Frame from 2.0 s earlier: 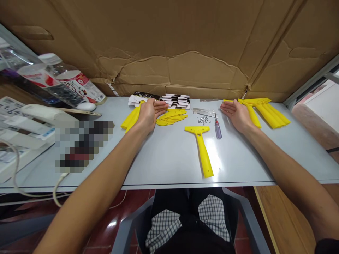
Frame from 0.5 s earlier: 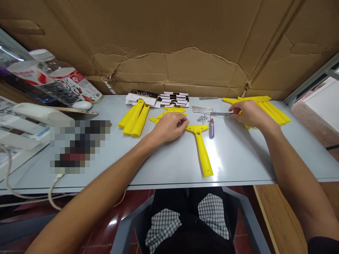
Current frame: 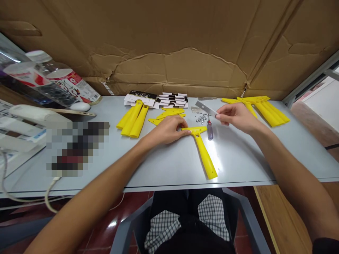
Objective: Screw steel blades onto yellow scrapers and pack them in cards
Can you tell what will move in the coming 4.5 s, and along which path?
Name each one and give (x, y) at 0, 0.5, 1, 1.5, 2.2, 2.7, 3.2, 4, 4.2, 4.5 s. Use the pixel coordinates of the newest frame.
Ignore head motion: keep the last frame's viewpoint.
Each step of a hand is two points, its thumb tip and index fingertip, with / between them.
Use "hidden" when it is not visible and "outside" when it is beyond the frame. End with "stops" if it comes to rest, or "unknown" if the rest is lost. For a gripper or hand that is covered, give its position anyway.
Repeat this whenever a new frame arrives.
steel blade: (206, 109) (208, 127) (210, 116) (200, 120) stops
left hand: (192, 132)/(187, 132) (192, 130)/(187, 127) (192, 129)/(191, 123) (195, 129)/(191, 123) (196, 128)/(194, 122) (195, 128)/(193, 118) (190, 120)/(191, 116) (191, 122)/(189, 115) (191, 122)/(190, 117) (189, 124)/(189, 117)
right hand: (214, 115)/(218, 117) (212, 123)/(218, 125) (217, 113)/(222, 117) (206, 117)/(212, 122) (208, 118)/(207, 116) (206, 120)/(208, 120) (205, 121)/(207, 122) (207, 123)/(208, 120) stops

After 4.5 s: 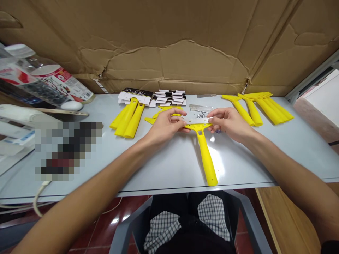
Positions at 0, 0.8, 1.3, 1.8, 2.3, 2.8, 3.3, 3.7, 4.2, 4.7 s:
yellow clamp plate: hidden hidden hidden (162, 111) (169, 105) (175, 105) (180, 112) (173, 102) (187, 113) (202, 126)
left hand: (187, 123)/(187, 116) (179, 116)/(176, 109) (165, 113)/(169, 110) (162, 108)/(167, 105) (171, 108)/(176, 103) (179, 107)/(174, 106) (182, 114)/(184, 110) (176, 103)/(177, 101) (191, 116)/(185, 115) (199, 127)/(192, 127)

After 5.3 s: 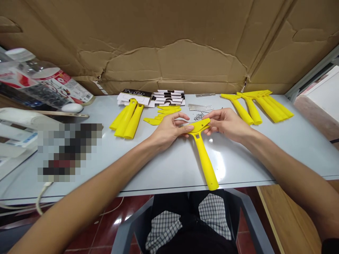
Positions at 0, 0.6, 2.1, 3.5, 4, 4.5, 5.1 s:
yellow scraper handle: (203, 155) (202, 154) (204, 149) (193, 143) (191, 141) (192, 144) (196, 152)
steel blade: hidden hidden (198, 117) (192, 113) (190, 111) (191, 114) (196, 121)
yellow clamp plate: (198, 126) (194, 127) (199, 122) (192, 118) (189, 116) (191, 119) (196, 126)
left hand: (197, 127)/(188, 120) (194, 128)/(183, 118) (189, 119)/(189, 123) (181, 117)/(180, 120) (179, 114)/(177, 117) (180, 117)/(181, 120) (187, 123)/(186, 127)
right hand: (201, 124)/(203, 121) (199, 124)/(201, 121) (203, 123)/(207, 115) (224, 117)/(221, 118) (212, 117)/(207, 117) (207, 120)/(209, 124) (214, 113)/(214, 119)

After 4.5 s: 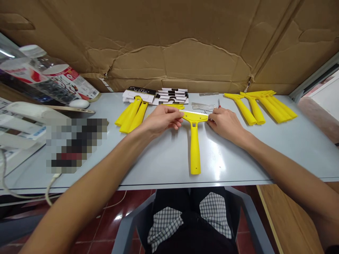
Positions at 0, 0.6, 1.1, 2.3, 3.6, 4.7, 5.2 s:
yellow scraper handle: (195, 142) (199, 150) (198, 151) (206, 159) stops
steel blade: (194, 112) (199, 119) (199, 120) (200, 125) stops
yellow clamp plate: (194, 117) (199, 124) (199, 125) (203, 131) stops
left hand: (184, 115)/(184, 118) (191, 121)/(189, 125) (192, 122)/(188, 125) (201, 128)/(196, 133) (198, 126)/(196, 132) (197, 126)/(196, 132) (202, 128)/(196, 133)
right hand: (210, 119)/(211, 123) (217, 112)/(217, 118) (217, 121)/(212, 124) (202, 127)/(198, 130) (212, 128)/(198, 130) (207, 127)/(197, 129) (202, 128)/(200, 131)

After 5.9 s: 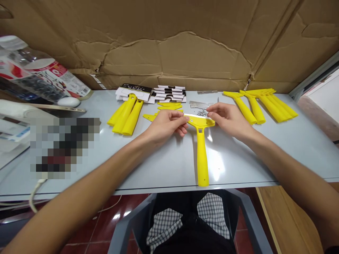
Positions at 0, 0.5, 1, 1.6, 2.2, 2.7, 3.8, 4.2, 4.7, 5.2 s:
yellow scraper handle: (202, 150) (201, 147) (196, 144) (183, 140) (182, 136) (178, 137) (176, 138) (178, 139) stops
steel blade: (199, 116) (198, 114) (197, 111) hidden hidden hidden (193, 107) (194, 107) (194, 107) (192, 106)
yellow clamp plate: (200, 122) (199, 120) (198, 116) (195, 116) (195, 115) (194, 117) (192, 113) stops
small screw: (192, 121) (190, 118) (190, 115) hidden hidden hidden (184, 111) stops
left hand: (191, 119)/(189, 124) (189, 116)/(188, 120) (189, 116)/(183, 108) (192, 132)/(195, 122) (194, 130)/(192, 118) (189, 130)/(190, 119) (194, 131)/(186, 129) (194, 132)/(188, 131) stops
right hand: (208, 116)/(205, 114) (203, 121)/(206, 118) (204, 119)/(208, 117) (201, 119)/(206, 119) (200, 119)/(206, 119) (201, 111)/(203, 117) (211, 117)/(210, 121) (211, 116)/(210, 123) (211, 115)/(209, 121) (206, 114)/(204, 117)

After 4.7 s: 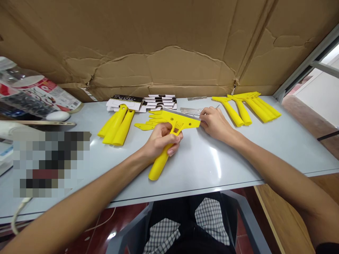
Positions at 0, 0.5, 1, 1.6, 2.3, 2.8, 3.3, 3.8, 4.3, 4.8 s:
purple-handled screwdriver: hidden hidden hidden hidden (206, 118) (208, 118) (211, 108) (213, 108) (209, 103) (208, 103)
left hand: (183, 139)/(178, 138) (183, 139)/(179, 138) (186, 140)/(180, 138) (187, 141)/(180, 139) (181, 135)/(174, 134) (180, 133)/(173, 134) (180, 133)/(173, 133) (182, 133)/(174, 134) (185, 137)/(177, 139) (185, 137)/(177, 139)
right hand: (202, 120)/(200, 125) (190, 120)/(191, 123) (187, 125)/(189, 126) (186, 124)/(190, 122) (211, 117)/(200, 117) (211, 118)/(204, 121) (211, 111)/(209, 110) (209, 98)/(212, 102) (212, 95)/(213, 90) (210, 99)/(215, 92)

